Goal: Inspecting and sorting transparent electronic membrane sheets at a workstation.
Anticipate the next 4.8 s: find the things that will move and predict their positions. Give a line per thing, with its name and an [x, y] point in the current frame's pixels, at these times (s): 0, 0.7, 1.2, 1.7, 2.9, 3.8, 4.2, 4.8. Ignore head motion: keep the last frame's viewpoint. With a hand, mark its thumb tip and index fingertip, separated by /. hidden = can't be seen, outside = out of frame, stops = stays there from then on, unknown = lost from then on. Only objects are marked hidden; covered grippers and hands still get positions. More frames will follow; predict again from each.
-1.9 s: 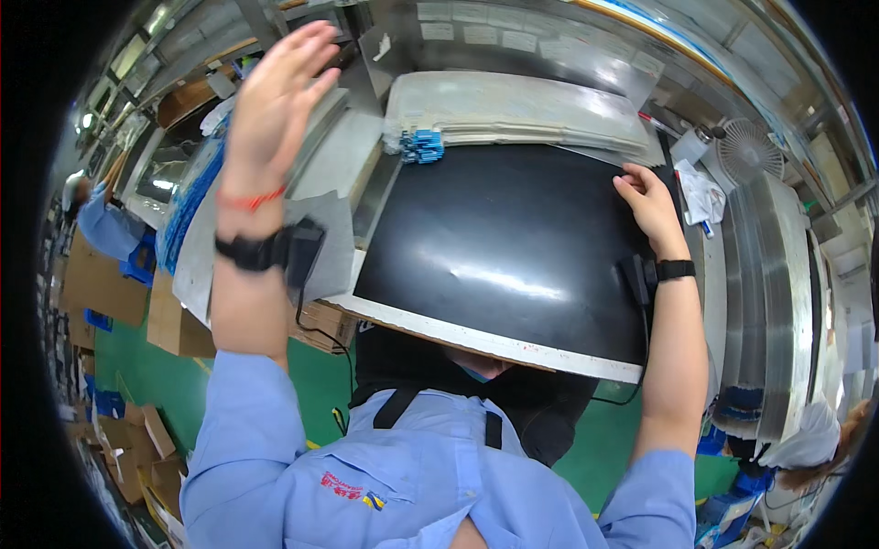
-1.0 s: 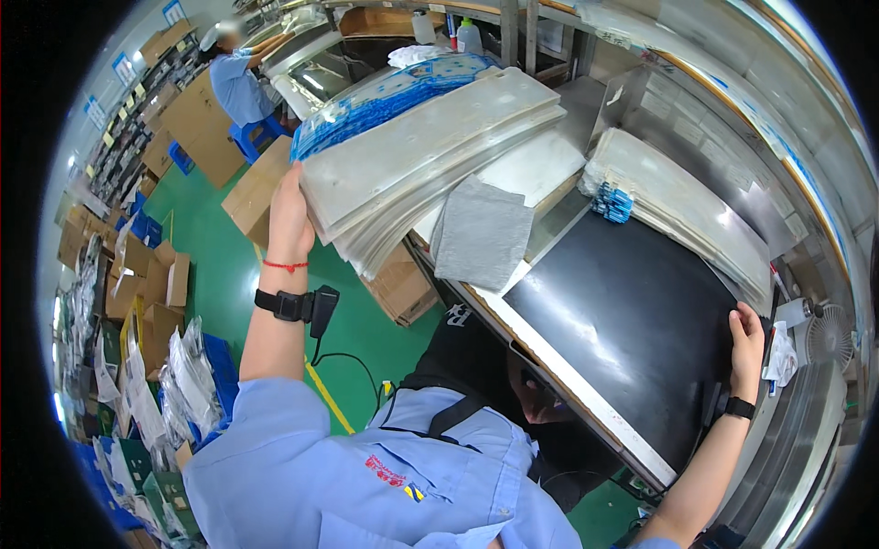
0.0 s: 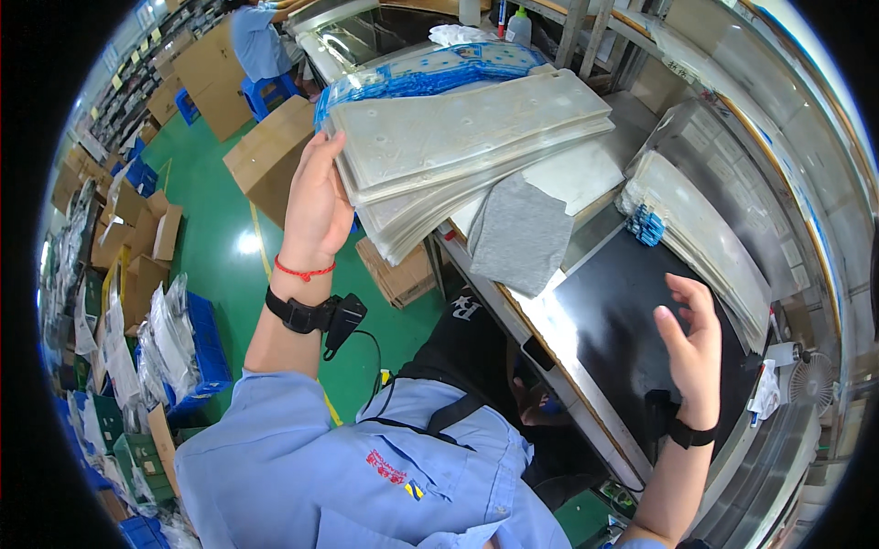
stack of translucent membrane sheets with blue tabs: [464, 126] [540, 183] [631, 280] [662, 348] [648, 348] [649, 364] [663, 402] [688, 420]
left hand: [339, 134]/[358, 121] [520, 303]/[473, 214] [611, 440]/[668, 389] [634, 250]/[613, 171] [611, 200]/[626, 211] [661, 236]/[654, 222] [658, 211]/[647, 200] [660, 363]/[670, 331]
right hand: [662, 315]/[671, 284] [505, 341]/[585, 207] [672, 395]/[693, 372] [693, 502]/[712, 479] [750, 469]/[752, 447] [713, 478]/[731, 472] [709, 530]/[721, 529] [632, 507]/[652, 513]

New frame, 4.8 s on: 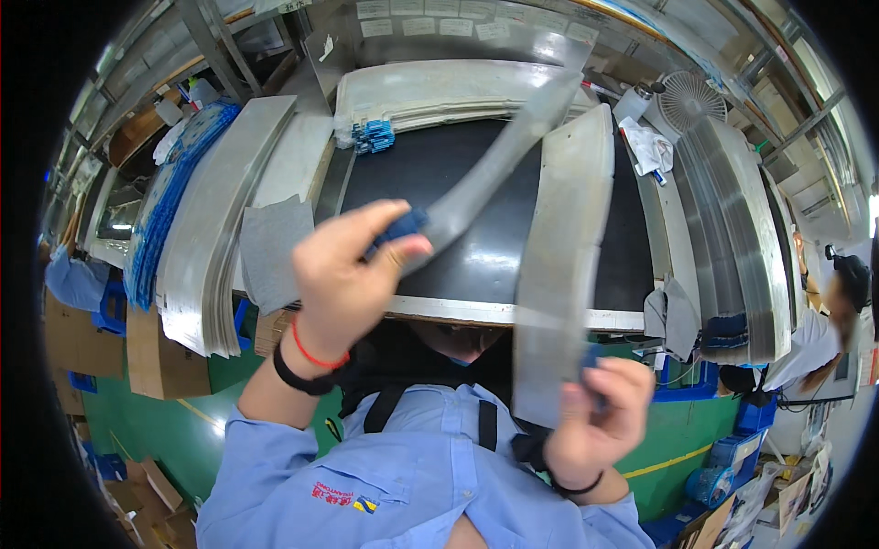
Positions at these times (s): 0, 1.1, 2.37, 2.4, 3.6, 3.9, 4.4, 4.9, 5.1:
stack of translucent membrane sheets with blue tabs: [566, 247] [502, 245] [517, 306] [518, 304] [490, 245] [486, 236] [485, 235] [493, 224] [493, 227]
left hand: [426, 244]/[401, 211] [331, 238]/[327, 188] [420, 176]/[444, 163] [422, 170]/[441, 156] [296, 190]/[359, 168] [301, 175]/[339, 156] [294, 159]/[332, 139] [325, 156]/[360, 144] [326, 142]/[360, 129]
right hand: [564, 383]/[588, 374] [664, 284]/[695, 227] [685, 323]/[697, 292] [686, 319]/[697, 290] [673, 267]/[694, 226] [682, 253]/[684, 224] [693, 276]/[696, 235] [716, 241]/[684, 218] [698, 227]/[675, 208]

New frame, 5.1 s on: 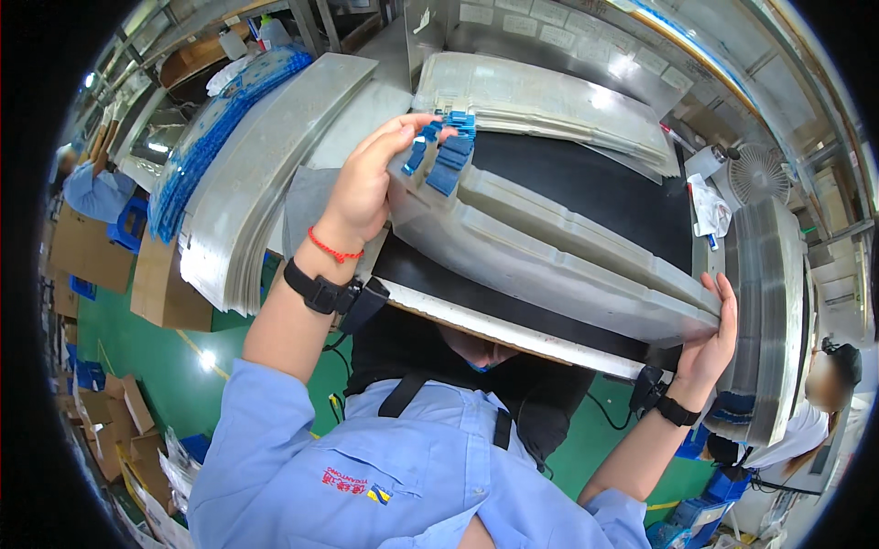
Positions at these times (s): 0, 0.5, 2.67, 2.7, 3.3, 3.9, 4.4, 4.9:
stack of translucent membrane sheets with blue tabs: [556, 258] [550, 245] [531, 276] stops
left hand: [403, 123]/[440, 117] [388, 170]/[425, 148] [354, 222]/[373, 220] [355, 224]/[373, 221] [390, 255]/[368, 231] [362, 270]/[362, 257] [363, 266]/[364, 252] [357, 247]/[370, 235]
right hand: [739, 304]/[721, 277] [702, 313]/[714, 301] [707, 363]/[715, 322] stops

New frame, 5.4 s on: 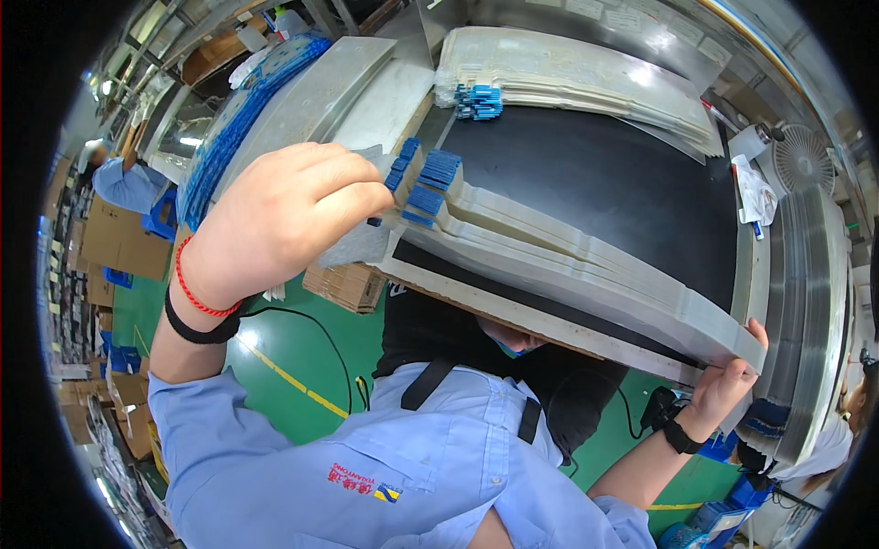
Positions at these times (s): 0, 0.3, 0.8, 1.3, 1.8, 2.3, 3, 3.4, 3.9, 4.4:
left hand: [349, 217]/[375, 201] [349, 216]/[379, 200] [355, 203]/[380, 193] [358, 200]/[380, 190] [359, 198]/[382, 188] [360, 193]/[383, 184] [364, 186]/[379, 185] [379, 180]/[387, 179] [380, 175]/[392, 171] [382, 178]/[391, 169]

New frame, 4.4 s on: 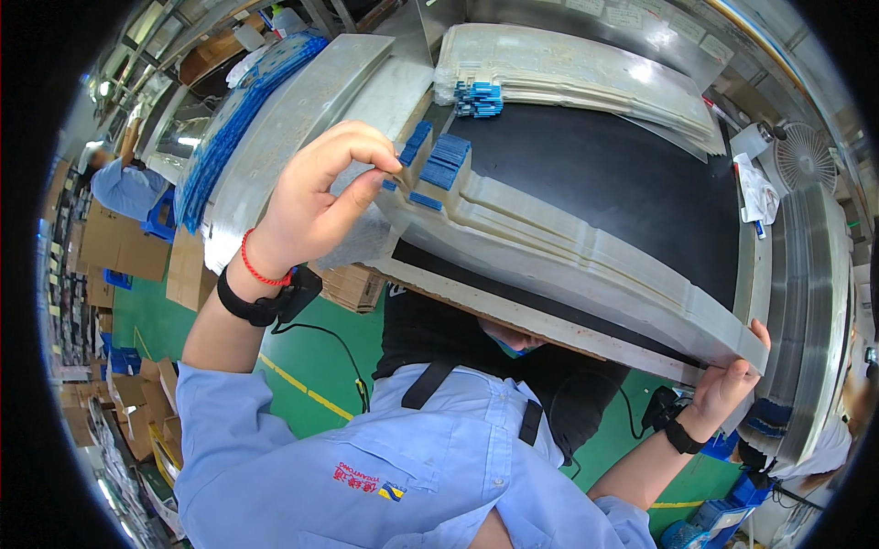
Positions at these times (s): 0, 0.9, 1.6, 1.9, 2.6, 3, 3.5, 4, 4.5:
left hand: [382, 178]/[390, 168] [388, 180]/[388, 170] [386, 229]/[388, 209] [387, 227]/[394, 203] [387, 205]/[401, 184] [383, 199]/[399, 180] [373, 187]/[392, 175] [373, 181]/[382, 170] [416, 143]/[422, 143]
right hand: [743, 372]/[755, 321] [745, 371]/[755, 322] [745, 372]/[755, 322] [744, 371]/[755, 323] [744, 374]/[754, 324] [744, 374]/[754, 324] [744, 374]/[756, 323] [744, 374]/[756, 323] [752, 332]/[754, 306]

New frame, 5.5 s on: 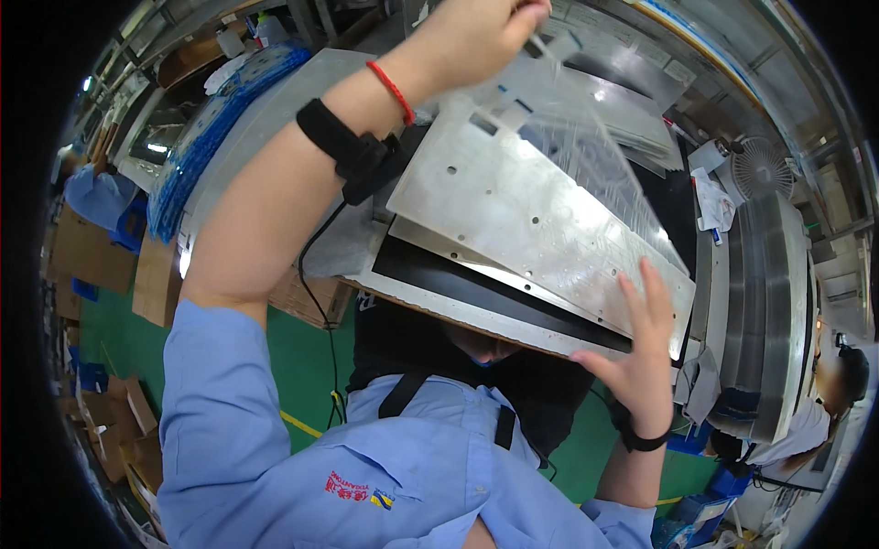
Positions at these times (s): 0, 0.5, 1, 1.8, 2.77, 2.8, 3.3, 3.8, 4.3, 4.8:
single transparent circuit membrane sheet: [584, 144] [566, 158] [601, 265] [604, 321] stops
left hand: [547, 14]/[542, 10] outside [471, 298]/[477, 299] [521, 378]/[523, 392] [525, 384]/[526, 390] [525, 385]/[527, 391] [524, 379]/[523, 383] [519, 383]/[520, 382] [523, 381]/[528, 377] [524, 375]/[527, 377]
right hand: [588, 344]/[631, 274] [552, 377]/[587, 259] [592, 316]/[679, 255] [551, 390]/[552, 370] [550, 386]/[557, 373] [551, 385]/[558, 372] [540, 387]/[561, 360] [537, 391]/[566, 355] [544, 379]/[564, 361] [544, 380]/[561, 362]

